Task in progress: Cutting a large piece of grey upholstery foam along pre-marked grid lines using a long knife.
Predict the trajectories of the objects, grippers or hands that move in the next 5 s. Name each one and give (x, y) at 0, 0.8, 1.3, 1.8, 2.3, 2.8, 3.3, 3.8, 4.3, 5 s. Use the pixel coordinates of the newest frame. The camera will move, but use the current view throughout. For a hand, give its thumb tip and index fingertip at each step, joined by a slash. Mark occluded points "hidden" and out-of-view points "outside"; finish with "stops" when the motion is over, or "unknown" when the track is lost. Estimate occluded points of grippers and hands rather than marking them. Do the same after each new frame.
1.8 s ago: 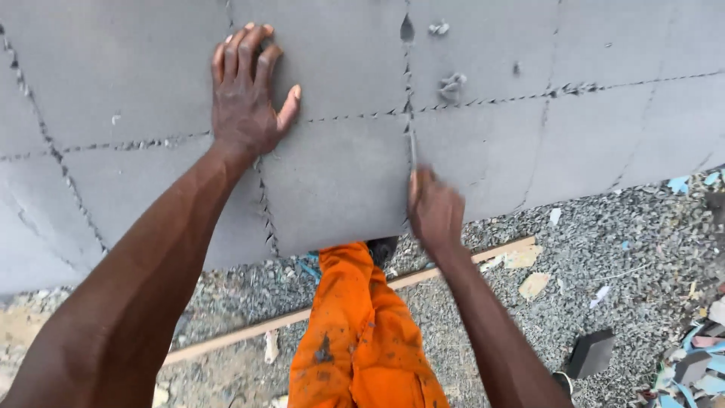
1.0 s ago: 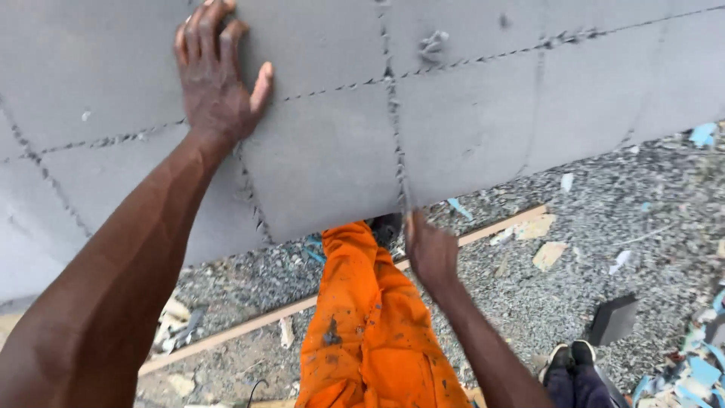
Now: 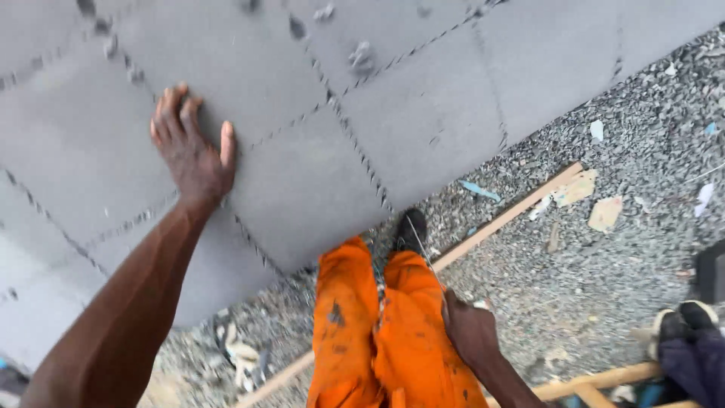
long thin knife with dark handle: (439, 283) (390, 278) (374, 209) (355, 189) (351, 194) (361, 209) (370, 221) (381, 224) (387, 238) (392, 227)
left hand: (228, 125)/(204, 103) (381, 167)/(384, 149) (409, 190)/(405, 143) (398, 189)/(393, 136) (404, 191)/(399, 141) (406, 192)/(400, 138) (408, 194)/(399, 142) (404, 191)/(399, 149) (400, 184)/(401, 146) (407, 188)/(403, 152)
right hand: (443, 304)/(448, 295) (391, 280)/(384, 290) (378, 206)/(368, 203) (364, 196)/(355, 182) (360, 191)/(362, 186) (373, 204)/(370, 197) (379, 215)/(375, 207) (391, 220)/(387, 212) (398, 232)/(391, 225) (405, 217)/(402, 206)

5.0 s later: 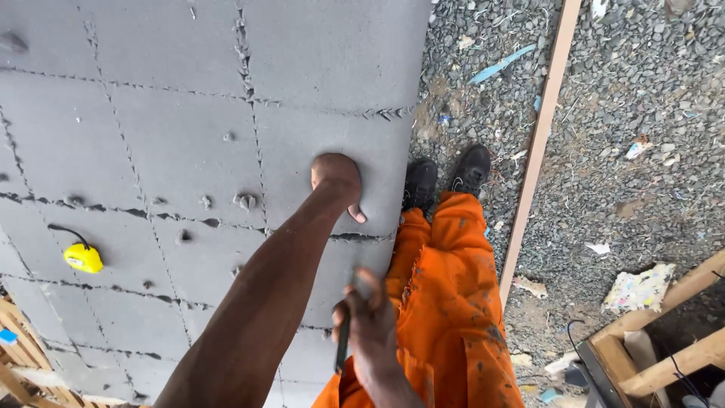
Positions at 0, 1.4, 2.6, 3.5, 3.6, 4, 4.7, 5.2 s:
long thin knife with dark handle: (348, 304) hidden (121, 215) (471, 156) (526, 147) (336, 120) (2, 63) outside
left hand: (364, 226)/(338, 201) (155, 272)/(132, 278) (166, 267)/(143, 276) (264, 241)/(261, 247) (240, 232)/(235, 240) (158, 162)/(130, 167) (80, 122)/(54, 130) (85, 117)/(68, 122)

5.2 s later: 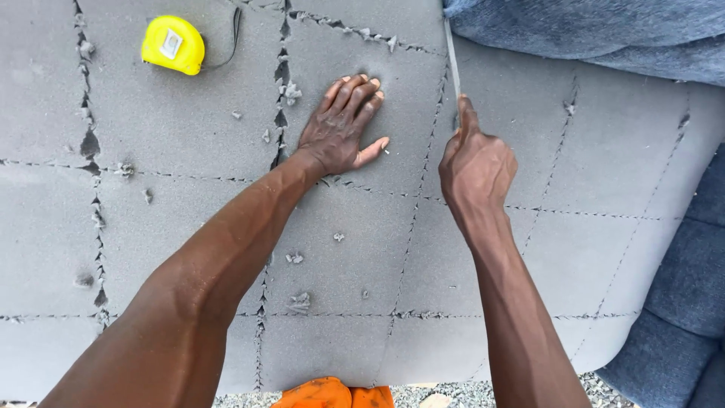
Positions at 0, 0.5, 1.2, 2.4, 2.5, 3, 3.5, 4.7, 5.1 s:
long thin knife with dark handle: (458, 93) (454, 59) (472, 81) (433, 154) (435, 135) (427, 158) (416, 211) (408, 254) (400, 286)
left hand: (389, 143)/(381, 97) (391, 144)/(385, 94) (388, 143)/(383, 93) (387, 139)/(380, 92) (387, 140)/(380, 94) (386, 140)/(378, 95) (385, 137)/(377, 93) (385, 134)/(377, 95) (366, 291)/(370, 276)
right hand: (465, 132)/(472, 101) (466, 42)/(456, 96) (471, 65)/(458, 45) (434, 154)/(446, 123) (434, 141)/(446, 110) (424, 152)/(438, 122) (414, 208)/(425, 179) (403, 266)/(409, 241) (400, 295)/(402, 268)

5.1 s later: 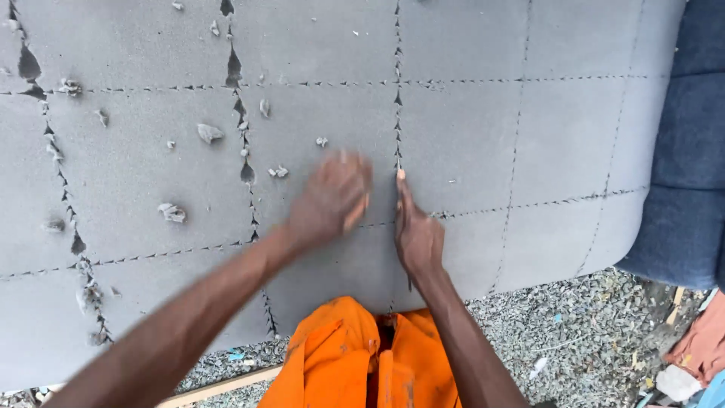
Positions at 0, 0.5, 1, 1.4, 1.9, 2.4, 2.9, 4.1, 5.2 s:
long thin knife with dark handle: (401, 195) (397, 248) (398, 277) (398, 298) (392, 294) (387, 321) (389, 407) (340, 250) (337, 274)
left hand: (365, 191)/(365, 173) (365, 259)/(371, 231) (365, 262)/(366, 234) (365, 260)/(364, 240) (372, 318)/(387, 294) (367, 310)/(370, 284) (394, 296)/(408, 274) (407, 300)/(415, 276) (400, 301)/(407, 276)
right hand: (403, 205)/(399, 174) (398, 255)/(397, 226) (398, 295)/(400, 270) (393, 313)/(400, 291) (395, 301)/(398, 279) (389, 340)/(390, 317) outside/(396, 390) (351, 247)/(346, 241) (350, 273)/(351, 261)

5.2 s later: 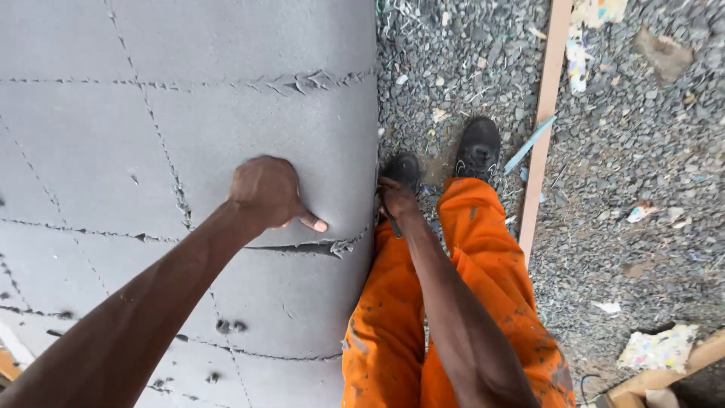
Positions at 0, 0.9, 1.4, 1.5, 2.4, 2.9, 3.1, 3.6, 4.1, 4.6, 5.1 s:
long thin knife with dark handle: (385, 204) (380, 260) (342, 283) (325, 276) (397, 153) (22, 209) (15, 194) (20, 220) (245, 215) (527, 208) (333, 106)
left hand: (327, 227)/(287, 217) (326, 218)/(296, 208) (331, 220)/(304, 194) (334, 219)/(310, 193) (311, 175)/(306, 173) (73, 239)/(49, 227) (75, 239)/(61, 219) (77, 241)/(59, 228) unknown
right hand: (387, 190)/(381, 177) (370, 234)/(369, 218) (338, 263)/(342, 245) (327, 264)/(328, 246) (377, 179)/(376, 133) (32, 208)/(0, 202) (20, 193)/outside outside/(29, 216) (271, 213)/(228, 212) (552, 217)/(499, 192) (321, 113)/(285, 57)

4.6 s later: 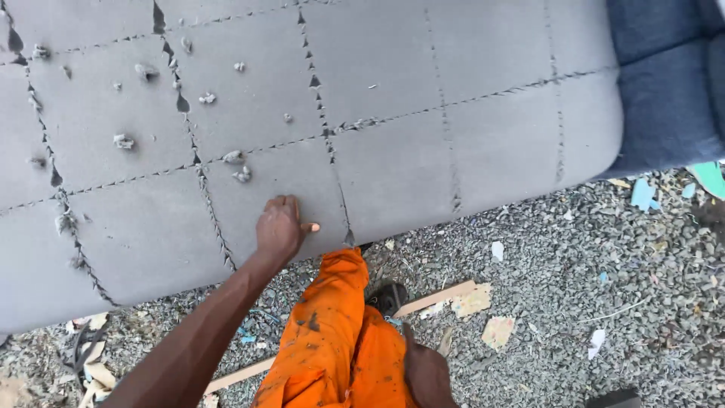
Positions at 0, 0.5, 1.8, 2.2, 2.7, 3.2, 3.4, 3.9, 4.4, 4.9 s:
long thin knife with dark handle: (408, 338) (487, 248) outside outside outside outside outside (469, 6) outside outside
left hand: (316, 227)/(294, 216) (311, 232)/(290, 224) outside outside outside outside outside outside outside outside
right hand: (412, 352)/(407, 318) (486, 246)/(493, 218) outside outside outside outside outside (466, 10)/outside outside outside

